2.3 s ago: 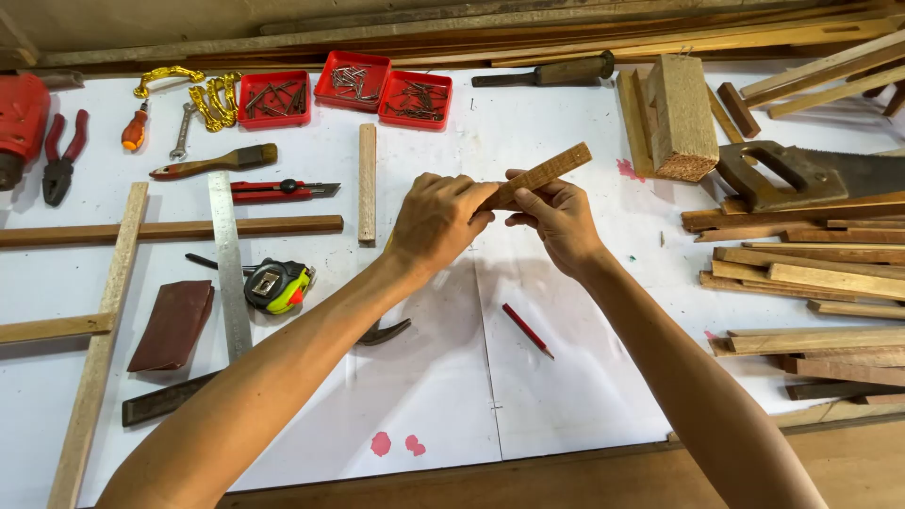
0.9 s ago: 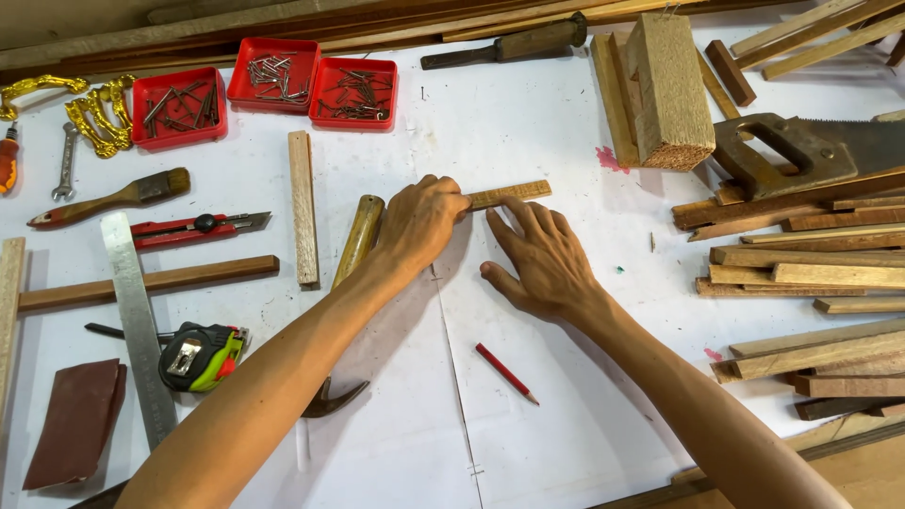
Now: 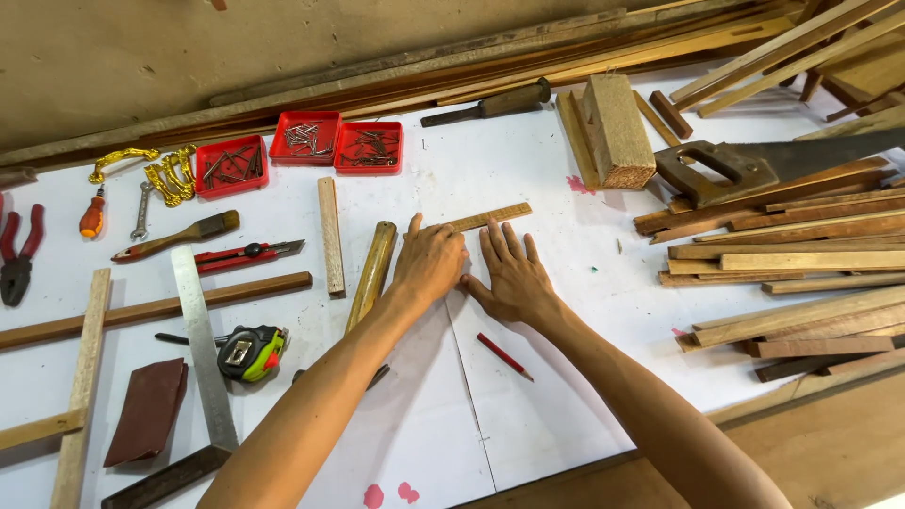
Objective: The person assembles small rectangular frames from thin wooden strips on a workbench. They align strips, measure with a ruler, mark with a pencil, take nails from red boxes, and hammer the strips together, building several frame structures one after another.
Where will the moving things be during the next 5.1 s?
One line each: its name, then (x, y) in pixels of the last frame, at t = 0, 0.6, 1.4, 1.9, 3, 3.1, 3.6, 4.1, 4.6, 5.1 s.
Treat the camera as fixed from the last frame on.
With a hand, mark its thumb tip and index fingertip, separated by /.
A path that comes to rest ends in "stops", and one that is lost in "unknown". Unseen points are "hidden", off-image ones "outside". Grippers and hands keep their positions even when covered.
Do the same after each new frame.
pale wooden strip: hidden hidden outside outside outside outside outside outside (169, 295) (415, 230)
left hand: (464, 253)/(457, 247) (454, 264)/(440, 268) (282, 328)/(266, 320) outside outside outside outside outside (58, 353)/(50, 348) (362, 274)/(350, 268)
right hand: (462, 280)/(486, 231) (514, 278)/(518, 280) (329, 330)/(325, 304) (136, 449)/(114, 430) outside outside outside outside (122, 337)/(62, 324) (419, 268)/(399, 243)

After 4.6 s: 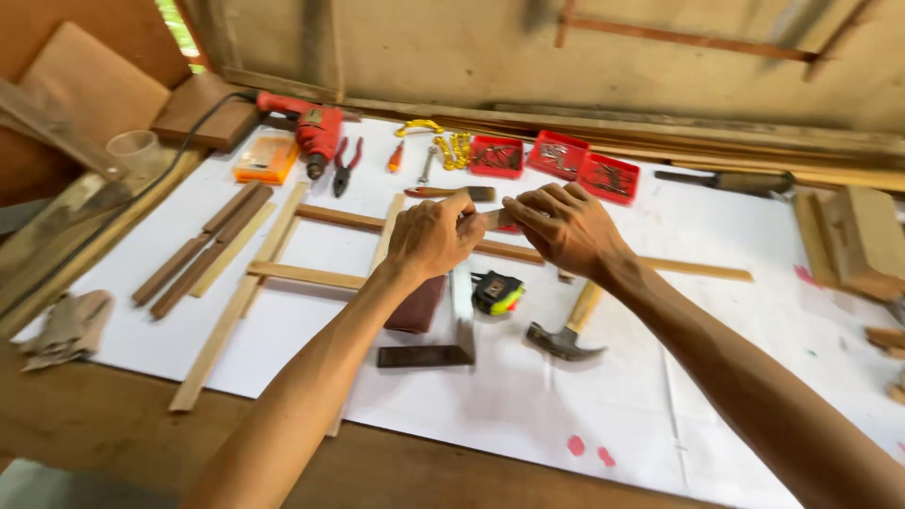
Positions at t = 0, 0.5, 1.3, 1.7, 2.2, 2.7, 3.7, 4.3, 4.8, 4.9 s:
golden-brown wooden strip: (689, 269) (689, 269) (689, 269) (689, 269) (707, 269) (699, 270) (696, 274) (695, 275) (697, 271) (693, 267)
pale wooden strip: (493, 219) (718, 236) (751, 302) (752, 321) (764, 329) (765, 328) (771, 332) (779, 328) stops
left hand: (483, 219)/(467, 217) (714, 239)/(690, 235) (758, 307)/(741, 304) (765, 321)/(753, 318) (735, 286)/(730, 264) (728, 275)/(725, 264) (743, 285)/(745, 278) (744, 282)/(747, 277) (738, 295)/(741, 279) (723, 294)/(723, 282)
right hand: (522, 225)/(505, 201) (754, 252)/(752, 227) (808, 292)/(826, 255) (770, 298)/(766, 287) (744, 298)/(768, 278) (748, 295)/(761, 283) (752, 292)/(764, 284) (754, 289)/(757, 280) (760, 285)/(763, 280) (758, 282)/(761, 276)

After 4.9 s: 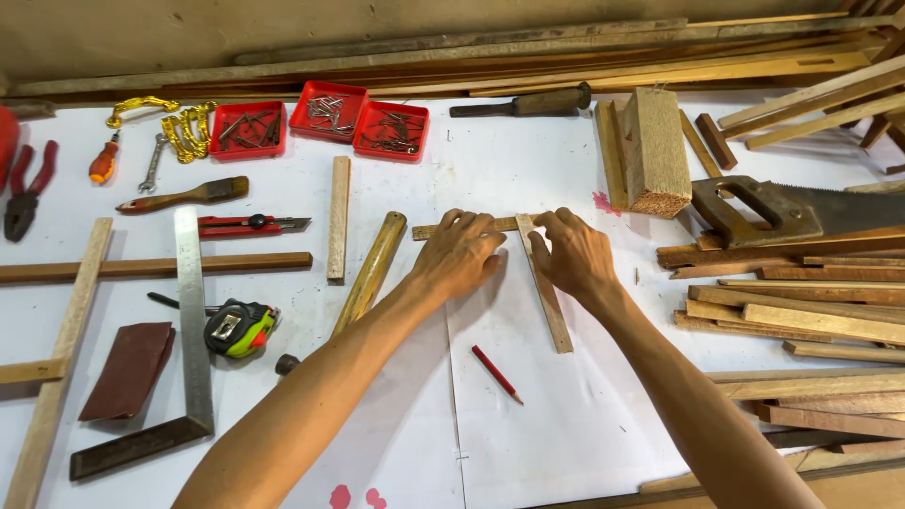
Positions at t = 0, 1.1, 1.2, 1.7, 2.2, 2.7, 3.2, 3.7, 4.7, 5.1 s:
pale wooden strip: (544, 284) hidden hidden hidden (535, 277) (535, 277) (554, 280) (554, 283) (554, 280) (528, 274)
small metal nail: hidden hidden hidden hidden (412, 153) (493, 176) (532, 211) (530, 212) (516, 213) (516, 213)
left hand: (497, 258)/(497, 243) (377, 117)/(384, 124) (379, 118)/(384, 126) (383, 115)/(381, 101) (404, 146)/(409, 163) (488, 172)/(493, 188) (546, 246)/(522, 198) (546, 256)/(526, 226) (502, 248)/(497, 225) (384, 263)/(360, 245)
right hand: (534, 235)/(539, 226) (412, 128)/(407, 129) (415, 128)/(404, 128) (404, 117)/(398, 106) (421, 155)/(415, 148) (503, 169)/(495, 168) (541, 211)/(539, 207) (537, 214)/(535, 212) (538, 218)/(538, 200) (396, 259)/(381, 230)

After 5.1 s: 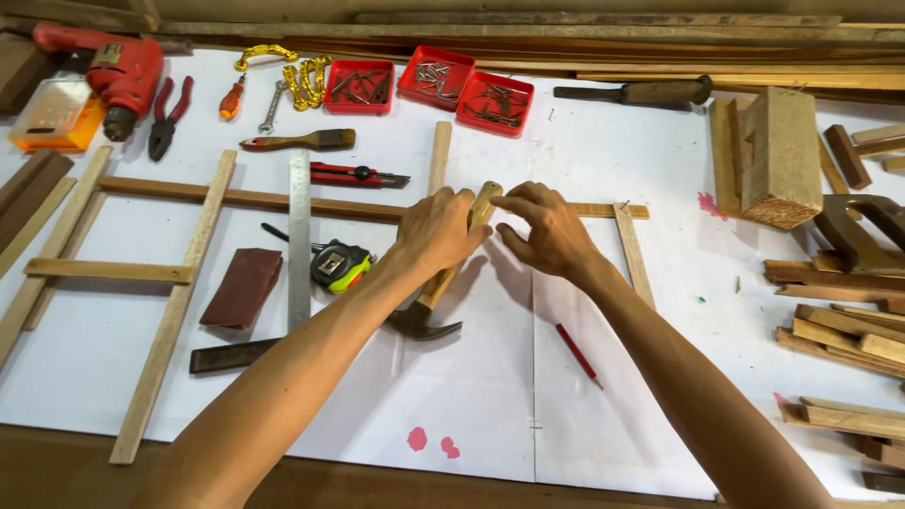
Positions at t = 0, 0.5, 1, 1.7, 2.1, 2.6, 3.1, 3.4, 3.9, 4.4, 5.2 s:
pale wooden strip: (636, 264) (636, 264) (636, 264) (636, 264) (636, 264) (632, 285) (631, 291) (629, 287) (632, 295) (627, 288) (631, 277)
claw hammer with wooden handle: (448, 266) (448, 255) (467, 229) (473, 232) (508, 236) (555, 214) (564, 215) (565, 214) (532, 234) (510, 273) (520, 272)
left hand: (490, 232)/(467, 213) (447, 280)/(437, 268) (450, 232)/(434, 248) (462, 171)/(473, 181) (558, 204)/(550, 209) (599, 207)/(624, 176) (601, 213)/(628, 181) (603, 213)/(633, 177) (569, 242)/(572, 226) (559, 254)/(552, 253) (577, 214)/(571, 204)
right hand: (503, 230)/(494, 200) (469, 250)/(452, 222) (475, 246)/(491, 223) (512, 252)/(511, 227) (630, 230)/(637, 198) (619, 226)/(628, 215) (616, 229)/(626, 219) (615, 230)/(627, 218) (620, 231)/(624, 220) (619, 230)/(627, 219) (619, 233)/(646, 203)

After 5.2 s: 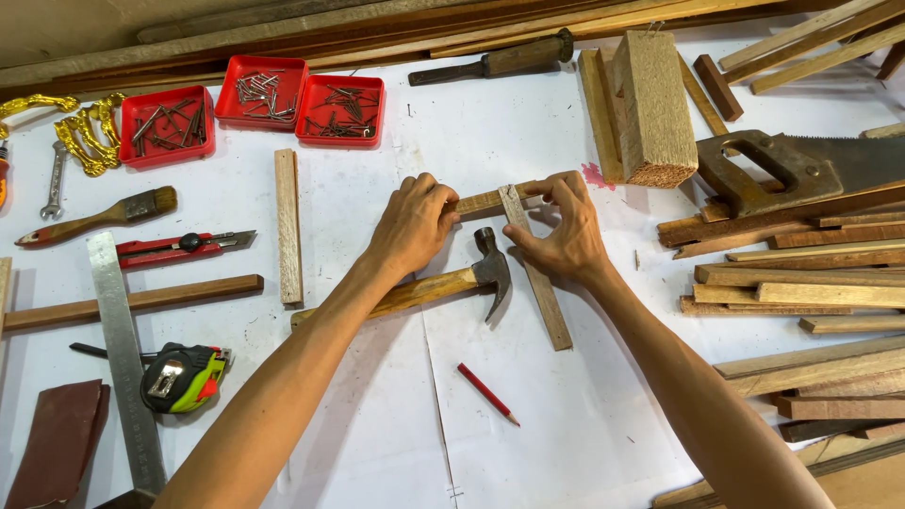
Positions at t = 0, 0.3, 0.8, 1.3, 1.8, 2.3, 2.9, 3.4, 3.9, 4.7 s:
golden-brown wooden strip: (474, 204) (473, 204) (471, 204) (448, 195) stops
pale wooden strip: (536, 269) (538, 266) (537, 269) (511, 270) stops
claw hammer with wooden handle: (414, 294) (414, 294) (414, 294) (399, 290) (278, 359) (243, 393) stops
left hand: (459, 217)/(452, 206) (461, 215)/(454, 206) (462, 219)/(453, 203) (449, 302)/(426, 291) (332, 347)/(305, 341) (181, 401)/(163, 388) outside outside outside outside
right hand: (507, 231)/(529, 192) (507, 232)/(520, 192) (530, 215)/(525, 196) (495, 252)/(494, 248) (361, 353)/(355, 333) (243, 369)/(241, 345) outside outside outside outside

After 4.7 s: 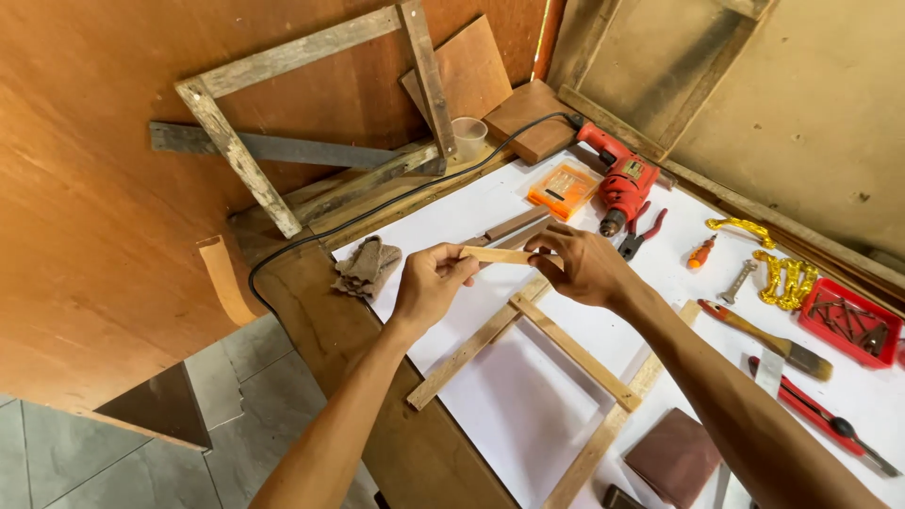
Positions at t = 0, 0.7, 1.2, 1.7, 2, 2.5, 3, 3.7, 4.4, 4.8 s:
tan wooden strip: (498, 256) (666, 368) outside outside outside outside outside outside outside outside
left hand: (477, 263)/(481, 260) (749, 341)/(740, 344) outside outside outside outside outside outside outside outside
right hand: (537, 262)/(533, 252) (742, 372)/(737, 377) outside outside outside outside outside outside outside outside

